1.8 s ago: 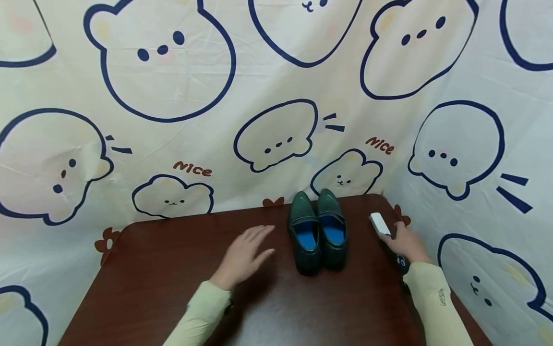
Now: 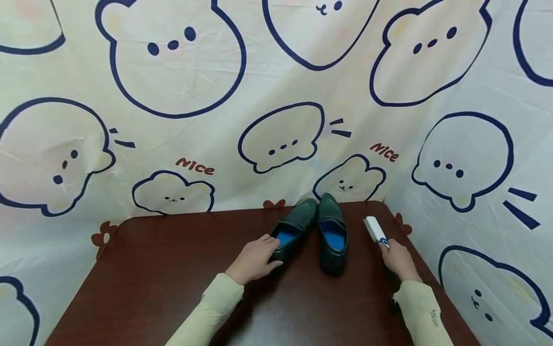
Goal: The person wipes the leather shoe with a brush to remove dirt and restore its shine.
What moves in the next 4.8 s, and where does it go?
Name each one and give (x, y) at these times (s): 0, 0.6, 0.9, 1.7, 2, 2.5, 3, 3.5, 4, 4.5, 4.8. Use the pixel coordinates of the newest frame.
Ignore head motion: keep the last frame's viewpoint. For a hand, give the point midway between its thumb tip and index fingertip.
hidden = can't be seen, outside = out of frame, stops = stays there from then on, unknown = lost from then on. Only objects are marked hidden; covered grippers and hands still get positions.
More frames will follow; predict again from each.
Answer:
green leather loafer: (291, 233) (287, 233) (274, 236) (272, 236) (266, 231) (258, 226) (258, 231) stops
white shoe brush: (378, 234) (373, 226) (361, 216) (333, 209) (324, 209) (311, 208) (264, 225) (242, 242) (233, 243) (260, 229) (261, 227)
left hand: (275, 258) (264, 254) (245, 251) (241, 241) (236, 231) (235, 237) (228, 241) stops
right hand: (378, 249) (373, 242) (359, 231) (333, 224) (326, 224) (311, 222) (269, 240) (247, 256) (238, 257) (263, 243) (263, 243)

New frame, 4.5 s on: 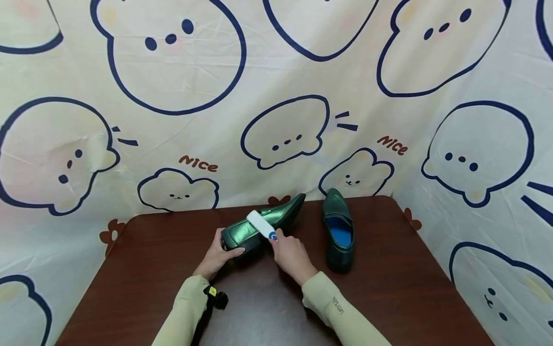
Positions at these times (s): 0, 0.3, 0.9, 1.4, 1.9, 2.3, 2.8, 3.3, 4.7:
white shoe brush: (264, 227) (265, 225) (238, 239) (263, 224) (241, 237) (255, 230) (264, 223) (255, 235) (273, 221)
right hand: (267, 241) (268, 241) (245, 251) (265, 239) (246, 250) (260, 243) (268, 238) (262, 249) (277, 236)

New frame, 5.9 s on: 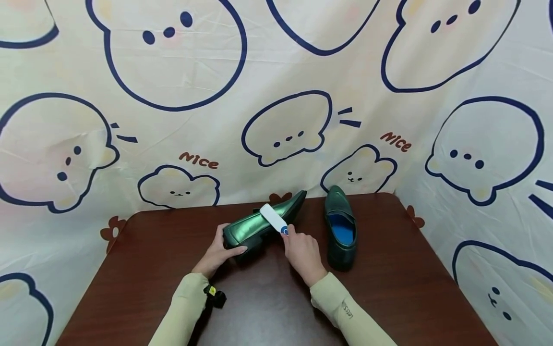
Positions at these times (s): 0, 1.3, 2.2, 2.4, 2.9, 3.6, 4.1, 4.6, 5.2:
green leather loafer: (261, 225) (257, 228) (255, 229) (255, 227) (253, 227) (253, 225) (254, 226) (254, 225) (250, 227)
white shoe brush: (276, 220) (275, 219) (267, 227) (277, 221) (269, 226) (281, 218) (281, 220) (279, 222) (272, 227)
left hand: (233, 235) (231, 235) (230, 236) (230, 235) (230, 234) (230, 235) (236, 228) (247, 225) (241, 228)

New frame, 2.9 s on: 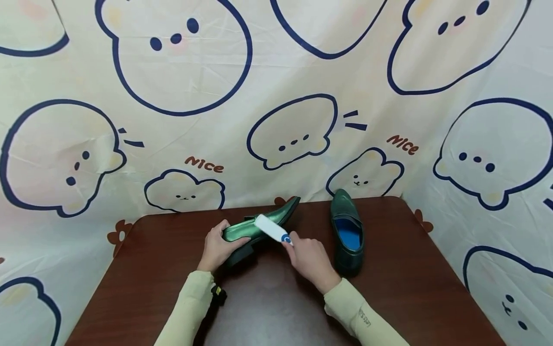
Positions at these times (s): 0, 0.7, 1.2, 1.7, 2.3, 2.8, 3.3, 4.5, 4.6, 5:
white shoe brush: (274, 230) (286, 222) (286, 223) (284, 226) (278, 231) (282, 225) (279, 232) (276, 231) (277, 230) (285, 224)
left hand: (235, 237) (235, 238) (241, 232) (252, 229) (246, 232) stops
right hand: (282, 245) (291, 236) (292, 238) (288, 242) (284, 245) (287, 237) (282, 238) (280, 238) (281, 238) (290, 231)

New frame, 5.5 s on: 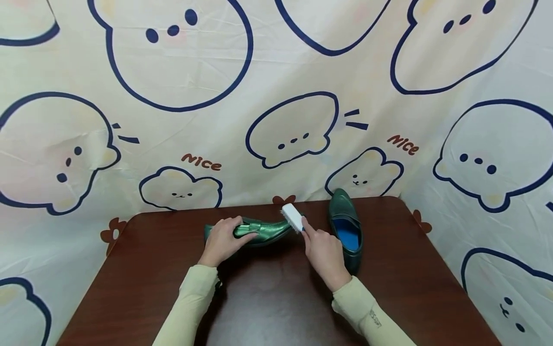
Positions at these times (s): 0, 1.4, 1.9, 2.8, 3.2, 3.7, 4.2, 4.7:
green leather loafer: (253, 233) (239, 234) stops
white shoe brush: (295, 219) (279, 225) (282, 222) (283, 224) (262, 234) (278, 226) (282, 225) (263, 235)
left hand: (244, 235) (223, 234) stops
right hand: (296, 227) (282, 231) (284, 230) (286, 229) (267, 241) (279, 233) (284, 232) (269, 241)

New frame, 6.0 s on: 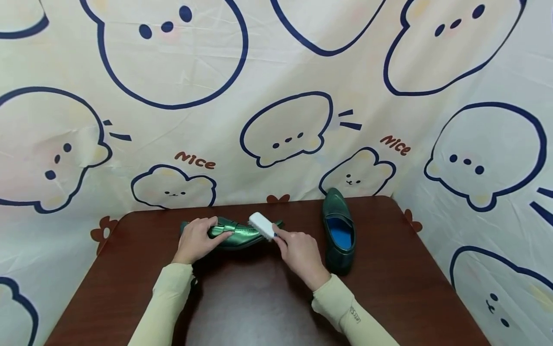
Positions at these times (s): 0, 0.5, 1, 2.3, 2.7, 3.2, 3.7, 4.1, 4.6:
white shoe brush: (264, 228) (273, 222) (278, 221) (271, 233) (266, 236) (264, 236) (285, 222) (260, 237) (286, 225)
left hand: (217, 235) (218, 234) (217, 235) (230, 255) (220, 236) (223, 245) stops
right hand: (269, 233) (276, 228) (278, 229) (273, 237) (269, 243) (266, 242) (283, 229) (264, 242) (285, 232)

